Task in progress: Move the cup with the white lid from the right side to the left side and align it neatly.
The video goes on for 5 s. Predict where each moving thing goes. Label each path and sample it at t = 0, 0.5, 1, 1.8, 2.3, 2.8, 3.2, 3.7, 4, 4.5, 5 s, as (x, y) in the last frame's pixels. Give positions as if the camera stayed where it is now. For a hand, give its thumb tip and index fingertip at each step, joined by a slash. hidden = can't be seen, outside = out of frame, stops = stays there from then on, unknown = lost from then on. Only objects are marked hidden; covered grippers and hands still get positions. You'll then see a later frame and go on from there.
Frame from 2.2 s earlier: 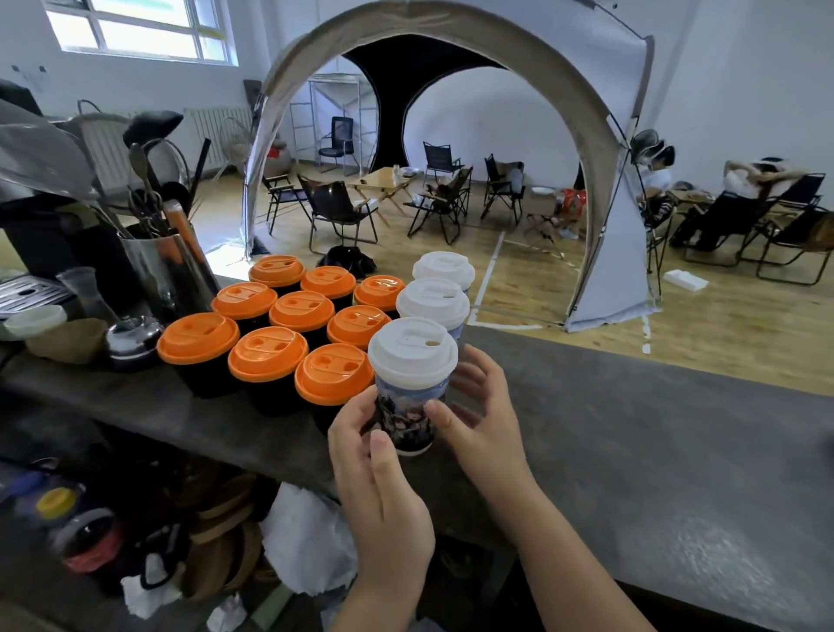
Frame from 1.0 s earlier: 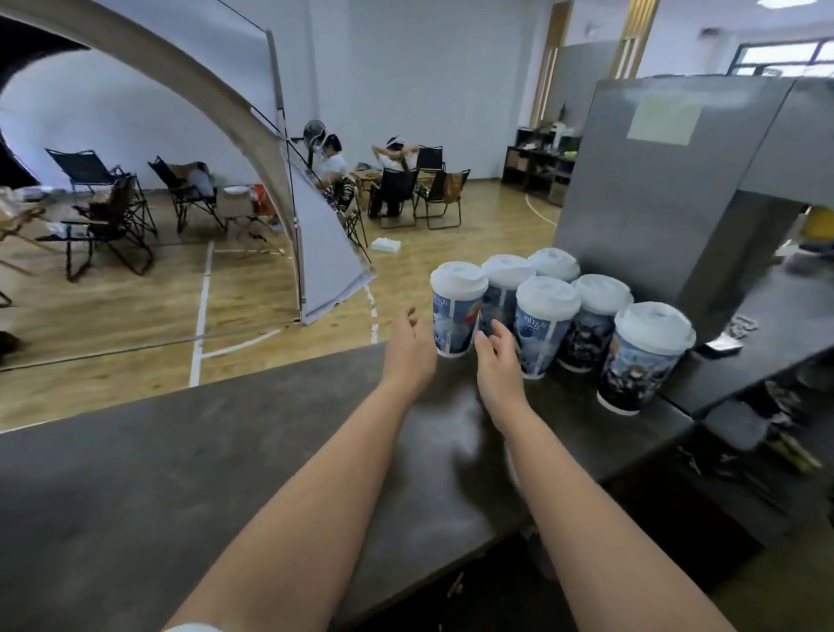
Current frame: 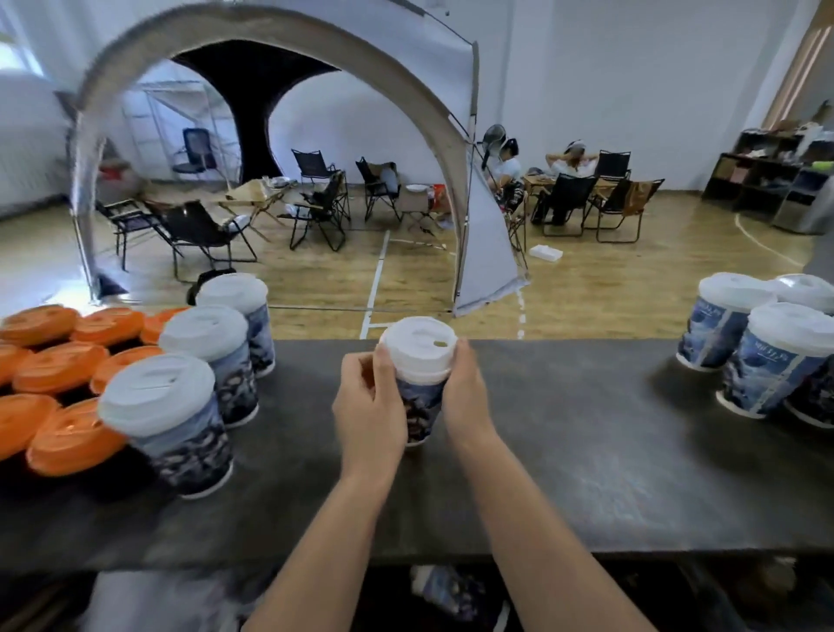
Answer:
white-lidded blue printed cup: (418, 379) (373, 394) (371, 386) (369, 392) (365, 389) (361, 393) (366, 392) (370, 389) (366, 393) (373, 400) (373, 397)
left hand: (378, 347)/(390, 370) (328, 360)/(338, 329) (336, 363)/(350, 337) (345, 330)/(367, 326) (347, 364)/(350, 337) (335, 358)/(353, 345) (340, 338)/(376, 333) (343, 353)/(374, 342) (339, 355)/(363, 338) (327, 359)/(348, 330) (330, 364)/(354, 339)
right hand: (455, 340)/(423, 345) (410, 345)/(387, 326) (402, 346)/(376, 339) (360, 371)/(373, 332) (368, 366)/(383, 337) (373, 368)/(386, 332) (397, 367)/(394, 337) (401, 367)/(396, 340) (395, 369)/(394, 339) (410, 360)/(389, 337) (413, 364)/(392, 343)

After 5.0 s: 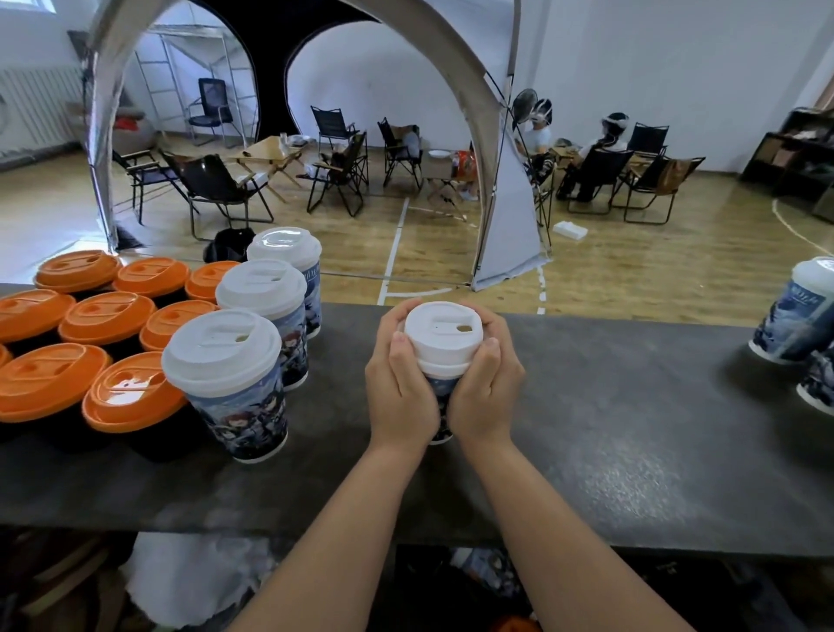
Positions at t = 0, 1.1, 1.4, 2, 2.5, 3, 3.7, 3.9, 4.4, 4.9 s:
white-lidded blue printed cup: (442, 369) (390, 329) (370, 292) (359, 275) (360, 284) stops
white-lidded blue printed cup: (820, 382) (820, 382) (820, 382) (820, 382) (820, 382) (820, 382) outside outside (518, 340) (424, 362)
left hand: (399, 330)/(423, 304) (346, 343)/(347, 316) (342, 297)/(348, 272) (342, 295)/(338, 264) (340, 327)/(345, 306) (565, 298)/(597, 295) outside (827, 319)/(827, 336) (471, 336)/(482, 343) (389, 371)/(395, 347)
right hand: (491, 335)/(462, 311) (370, 367)/(411, 316) (369, 330)/(393, 288) (362, 313)/(383, 280) (388, 323)/(423, 282) (700, 351)/(705, 329) outside outside (564, 332)/(534, 320) (455, 339)/(428, 341)

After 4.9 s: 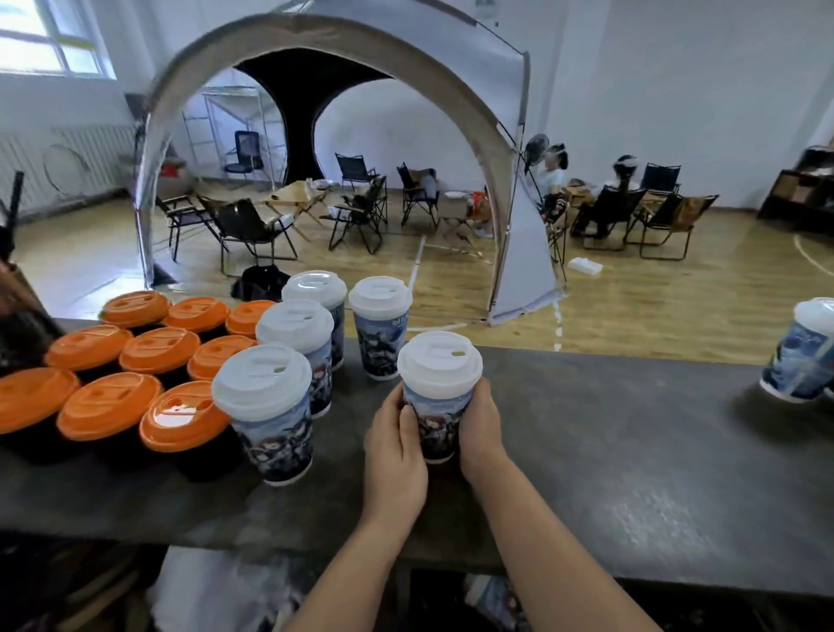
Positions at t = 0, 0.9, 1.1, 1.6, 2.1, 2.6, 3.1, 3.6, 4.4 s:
white-lidded blue printed cup: (438, 395) (438, 385) (438, 389) (440, 402) (434, 394) (434, 403) (436, 414) (433, 406) (405, 399)
left hand: (406, 402)/(411, 380) (402, 355)/(426, 333) (403, 355)/(427, 334) (401, 357)/(425, 339) (397, 367)/(422, 346) (394, 368)/(415, 352) (392, 374)/(416, 348) (396, 373)/(421, 352) (369, 418)/(379, 385)
right hand: (467, 374)/(441, 375) (474, 354)/(449, 341) (470, 352)/(449, 339) (480, 360)/(453, 345) (471, 362)/(445, 349) (473, 357)/(453, 352) (475, 374)/(451, 353) (469, 368)/(449, 350) (404, 454)/(421, 396)

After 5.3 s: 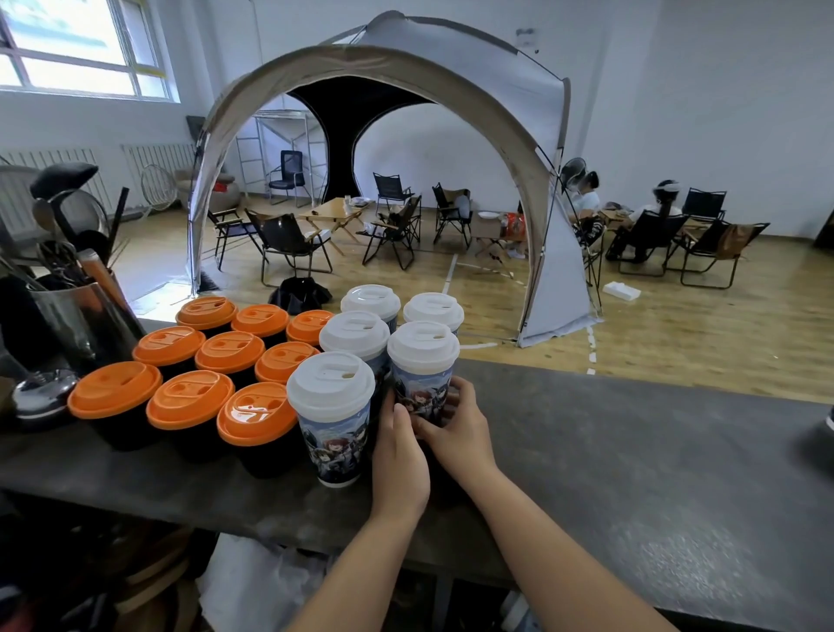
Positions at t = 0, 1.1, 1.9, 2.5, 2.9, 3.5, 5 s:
white-lidded blue printed cup: (830, 420) (830, 420) outside (677, 393) (499, 432) (496, 439) (516, 432)
left hand: (395, 404)/(392, 382) (631, 401)/(656, 413) outside (675, 366)/(669, 357) (480, 423)/(476, 400) (463, 399)/(447, 368) (476, 374)/(504, 358)
right hand: (407, 417)/(443, 379) (784, 466)/(784, 460) outside (749, 367)/(689, 360) (543, 399)/(506, 389) (549, 394)/(531, 361) (563, 367)/(528, 370)

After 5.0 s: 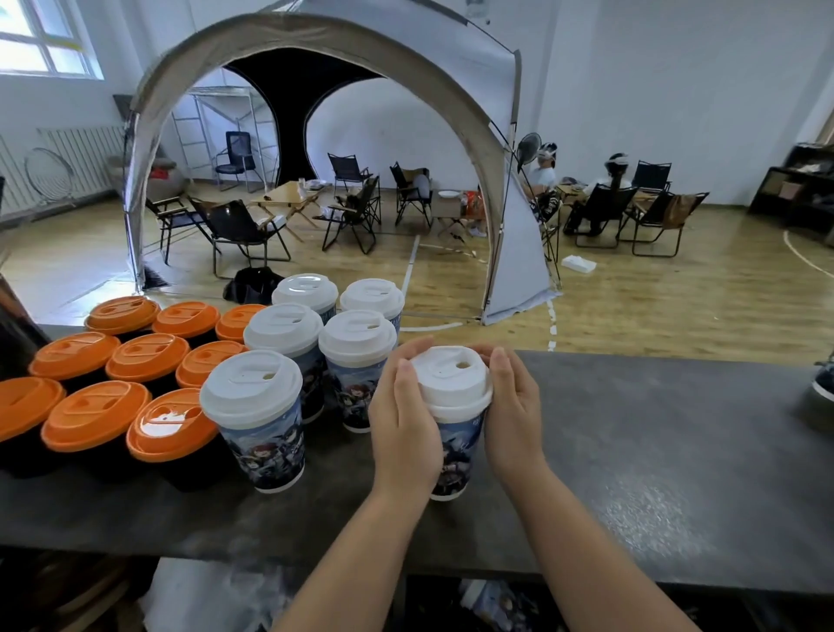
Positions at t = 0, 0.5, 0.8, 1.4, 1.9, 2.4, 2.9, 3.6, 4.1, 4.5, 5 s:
white-lidded blue printed cup: (451, 420) (442, 421) (443, 421) (450, 427) (448, 422) (408, 434) (364, 415) (344, 425) stops
left hand: (405, 364)/(435, 344) (398, 390)/(419, 359) (400, 391)/(421, 360) (406, 392)/(430, 365) (406, 390)/(428, 364) (378, 448)/(368, 434) (320, 469)/(322, 430) (355, 486)/(379, 432) (658, 447)/(692, 466) outside outside
right hand: (496, 349)/(461, 355) (478, 383)/(451, 366) (478, 380)/(449, 367) (489, 389)/(463, 365) (488, 385)/(459, 367) (435, 447)/(425, 414) (335, 485)/(378, 419) (400, 465)/(459, 402) outside/(822, 488) outside outside

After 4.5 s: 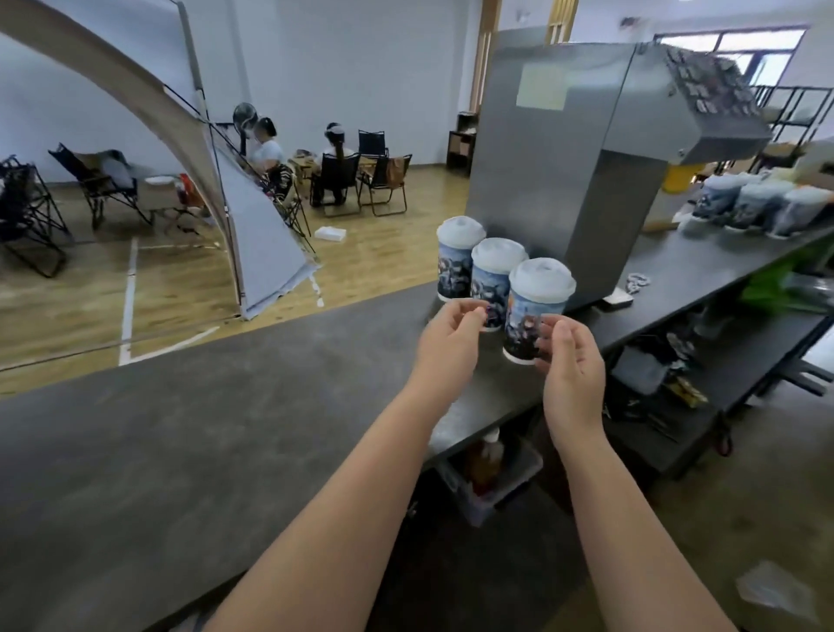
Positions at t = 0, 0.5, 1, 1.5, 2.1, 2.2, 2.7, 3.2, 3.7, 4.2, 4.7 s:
white-lidded blue printed cup: (536, 310) (536, 306) (357, 332) (57, 458) outside outside (5, 490) (15, 514) (15, 493) (19, 479) (18, 492)
left hand: (475, 312)/(490, 310) (517, 287)/(511, 285) (303, 311)/(344, 306) outside/(31, 408) outside outside outside outside outside outside outside
right hand: (561, 324)/(542, 318) (564, 295)/(562, 286) (396, 316)/(379, 311) (105, 423)/(79, 403) (43, 437)/(47, 391) (36, 420)/(9, 388) (34, 434)/(13, 414) (82, 400)/(52, 391) (44, 431)/(21, 411) (51, 423)/(29, 407) (45, 417)/(29, 393)

